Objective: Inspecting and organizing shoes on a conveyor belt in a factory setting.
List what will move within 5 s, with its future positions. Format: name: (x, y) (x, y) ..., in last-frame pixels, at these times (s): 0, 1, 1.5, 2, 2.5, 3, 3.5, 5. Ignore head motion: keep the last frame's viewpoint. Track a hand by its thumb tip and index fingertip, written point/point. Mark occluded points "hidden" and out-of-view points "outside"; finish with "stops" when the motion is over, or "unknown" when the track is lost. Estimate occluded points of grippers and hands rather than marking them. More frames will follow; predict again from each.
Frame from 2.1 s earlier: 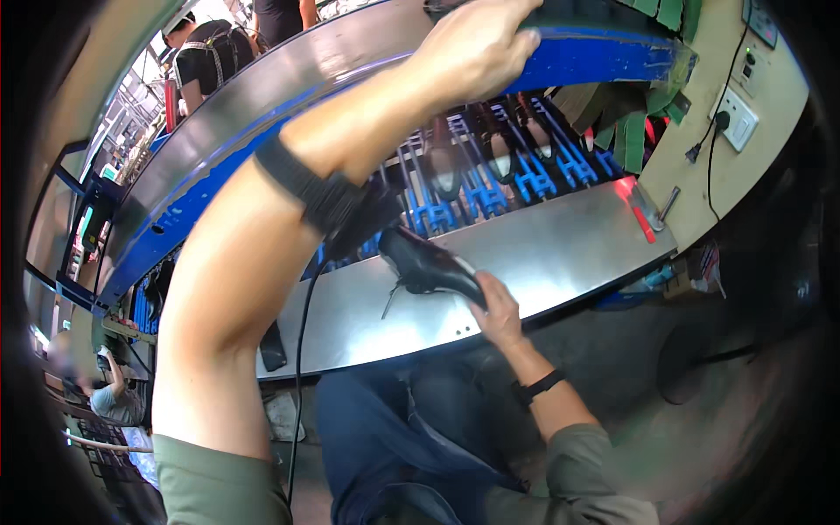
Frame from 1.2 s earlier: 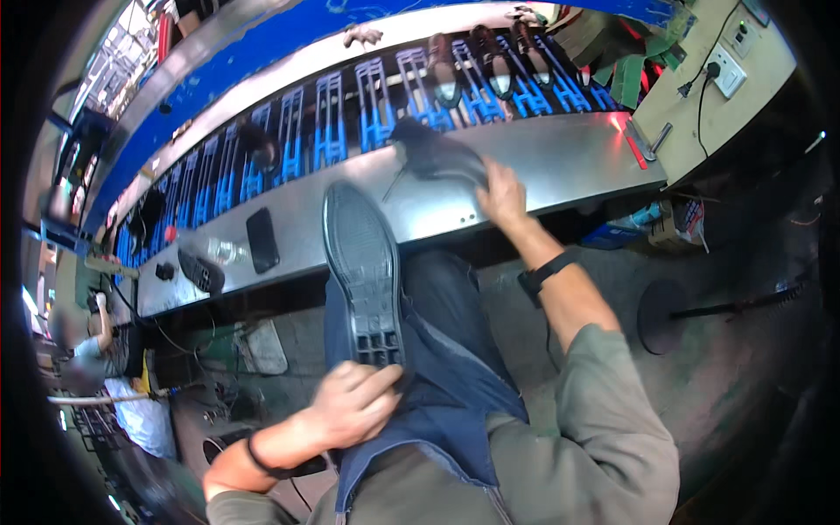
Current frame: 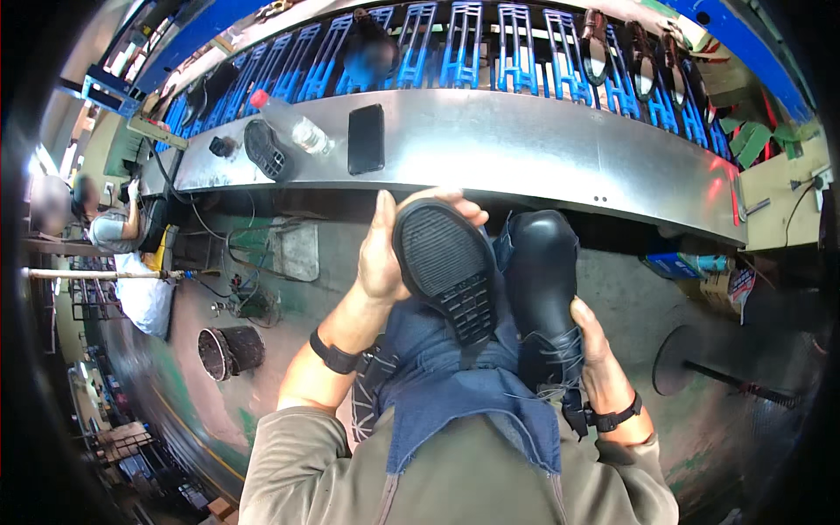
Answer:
black leather lace-up shoe: (545, 295) (504, 331) (507, 332) (509, 342) (522, 330) (526, 318) (562, 312) (460, 299)
black rubber sole: (449, 269) (479, 274) (470, 273) (475, 291) (490, 266) (496, 250) (533, 257) (501, 243)
left hand: (369, 191)/(456, 191) (432, 256)/(513, 251) (442, 259)/(514, 248) (456, 285)/(520, 263) (520, 320)/(499, 227) (531, 302)/(498, 214) (558, 316)/(544, 212) (438, 229)/(482, 225)
right hand: (579, 301)/(531, 294) (543, 324)/(505, 301) (539, 318)/(504, 300) (547, 329)/(501, 310) (550, 318)/(510, 299) (553, 308)/(516, 292) (577, 281)/(522, 293) (497, 246)/(499, 207)

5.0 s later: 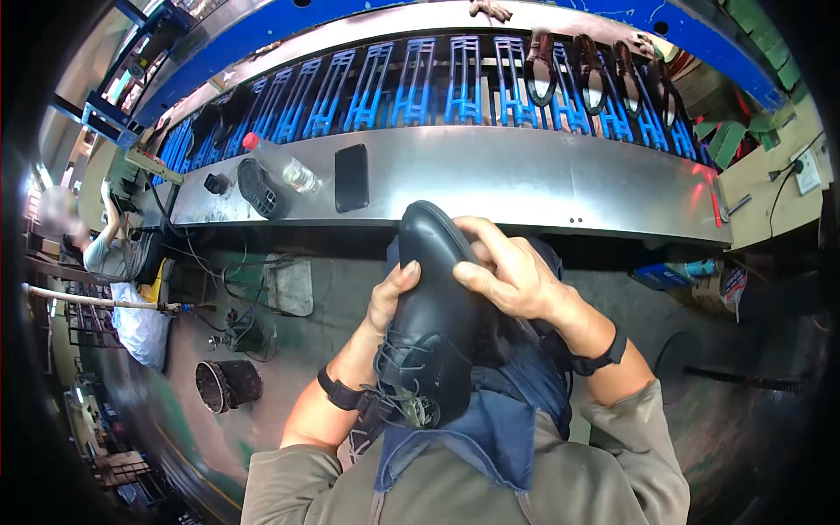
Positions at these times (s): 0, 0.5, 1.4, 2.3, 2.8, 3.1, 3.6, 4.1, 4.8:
black leather lace-up shoe: (430, 322) (433, 330) (457, 266) (485, 238) (493, 319) (503, 312) (505, 340) (493, 291) (470, 291)
black rubber sole: (466, 269) (465, 281) (464, 319) (482, 256) (492, 318) (499, 341) (463, 358) (499, 234) (500, 271)
left hand: (406, 259)/(451, 254) (407, 278)/(449, 272) (443, 328)/(429, 280) (485, 267)/(473, 236) (486, 323)/(490, 248) (485, 307)/(512, 279) (464, 329)/(448, 242) (486, 285)/(466, 232) (469, 298)/(453, 267)
right hand: (460, 272)/(462, 236) (449, 311)/(463, 271) (446, 281)/(451, 227) (491, 270)/(500, 236) (503, 318)/(478, 284) (530, 312)/(494, 299) (550, 244)/(533, 213) (500, 279)/(507, 224) (483, 311)/(504, 272)

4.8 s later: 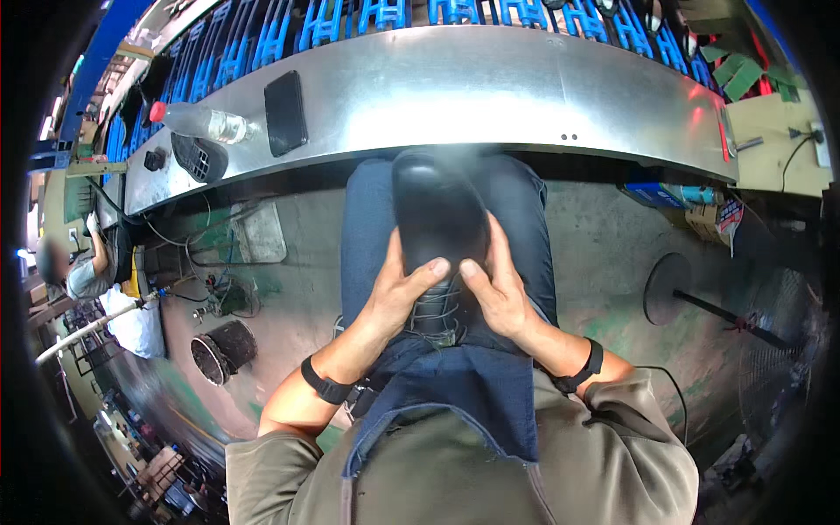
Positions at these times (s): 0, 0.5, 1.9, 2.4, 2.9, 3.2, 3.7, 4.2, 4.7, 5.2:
black leather lace-up shoe: (440, 243) (526, 272) hidden hidden outside outside hidden hidden hidden hidden
black rubber sole: (478, 210) (512, 229) hidden hidden hidden hidden hidden hidden hidden hidden
black leather lace-up shoe: outside outside (550, 45) (567, 72) (610, 124) (546, 481) (499, 338) (426, 420) (427, 428) (430, 422)
black rubber sole: hidden hidden hidden hidden (385, 254) (393, 257) (328, 305) (362, 335) (374, 310) (380, 308)
left hand: (440, 251)/(417, 208) (461, 311)/(475, 240) unknown
right hand: (459, 264)/(483, 208) (607, 251)/(573, 243) (564, 131)/(585, 107) (551, 125)/(578, 104) (578, 90)/(608, 54) (590, 244)/(573, 208) (567, 249)/(499, 258) (494, 361)/(440, 320) (489, 358)/(439, 324) (488, 354)/(449, 329)

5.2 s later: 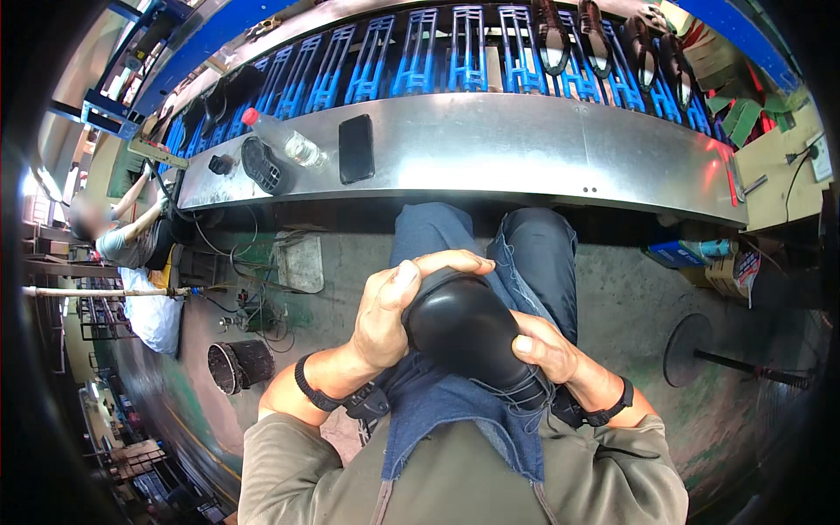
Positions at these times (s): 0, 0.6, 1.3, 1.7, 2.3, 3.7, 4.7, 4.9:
black leather lace-up shoe: (472, 335) (480, 350) (505, 324) (545, 308) (541, 308) (465, 319) (447, 322) (452, 319)
black rubber sole: (436, 281) (457, 296) (467, 267) (512, 249) (513, 258) (467, 217) (460, 268) (487, 278)
left hand: (400, 261)/(473, 268) (434, 319)/(464, 279) (501, 324)/(459, 232) (519, 308)/(507, 220) (526, 332)/(514, 224) (457, 242)/(445, 183) (414, 227)/(440, 216) (425, 241)/(460, 237)
right hand: (514, 342)/(481, 331) (518, 352)/(490, 344) (543, 328)/(497, 317) (578, 280)/(521, 285) (535, 286)/(514, 270) (480, 243)/(464, 203) (471, 320)/(480, 269) (516, 359)/(500, 318)

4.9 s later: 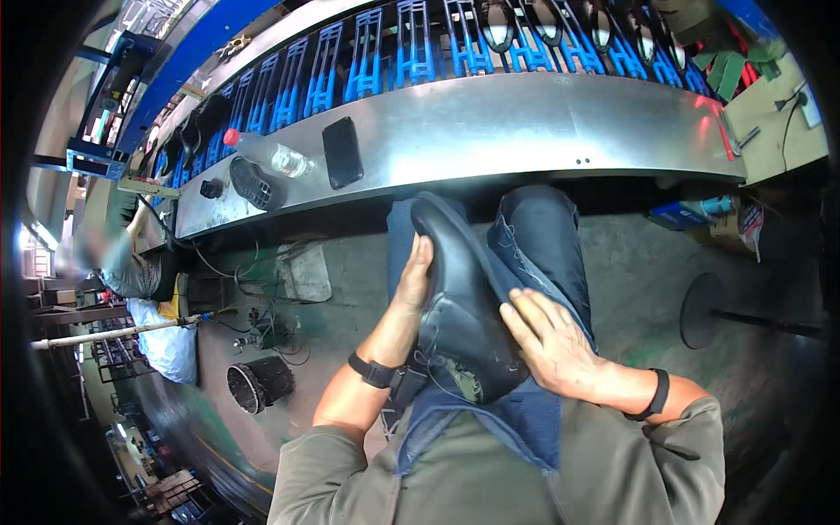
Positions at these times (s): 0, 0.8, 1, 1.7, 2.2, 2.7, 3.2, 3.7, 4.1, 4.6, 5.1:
black leather lace-up shoe: (457, 308) (483, 202) (480, 179) (488, 155) (516, 237) (472, 282) (583, 265) (531, 127) (322, 75) (317, 22) hidden
black rubber sole: (486, 262) (494, 280) (487, 254) (490, 205) (506, 293) (489, 231) (579, 248) (540, 212) hidden hidden hidden
black leather lace-up shoe: (496, 25) (496, 25) (496, 25) (496, 25) (496, 25) (496, 25) (496, 25) (496, 25) (453, 13) (529, 56) (580, 69)
left hand: (419, 233)/(455, 225) (491, 285)/(479, 236) (489, 259)/(469, 215) (492, 221)/(470, 173) (503, 330)/(481, 253) (439, 242)/(476, 233) (526, 313)/(542, 248) (518, 192)/(513, 155) (339, 65)/(310, 59) (455, 53)/(457, 12) unknown
right hand: (527, 341)/(505, 301) (477, 222)/(485, 179) (528, 193)/(536, 165) (500, 202)/(505, 166) (499, 239)/(490, 240) (483, 253)/(495, 203) (623, 241)/(594, 247) (601, 120)/(566, 132) (445, 43)/(469, 9) (576, 147)/(582, 115) (575, 148)/(588, 119)

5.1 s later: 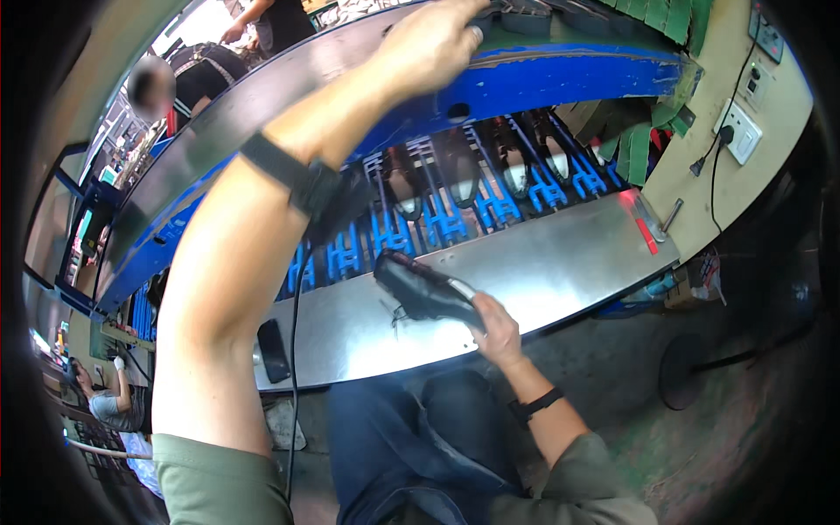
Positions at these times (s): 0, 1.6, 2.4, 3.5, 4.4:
black leather lace-up shoe: (428, 291) (409, 521) outside outside (364, 521)
black rubber sole: (483, 18) (367, 445) (331, 490) (340, 483) (358, 461)
left hand: (473, 34)/(478, 1) (313, 397)/(320, 387) (284, 467)/(350, 461) (298, 495)/(359, 477) (376, 506)/(323, 461)
right hand: (471, 327)/(476, 299) (437, 472)/(430, 436) (410, 512)/(389, 481) (409, 506)/(389, 481) (420, 491)/(400, 471)

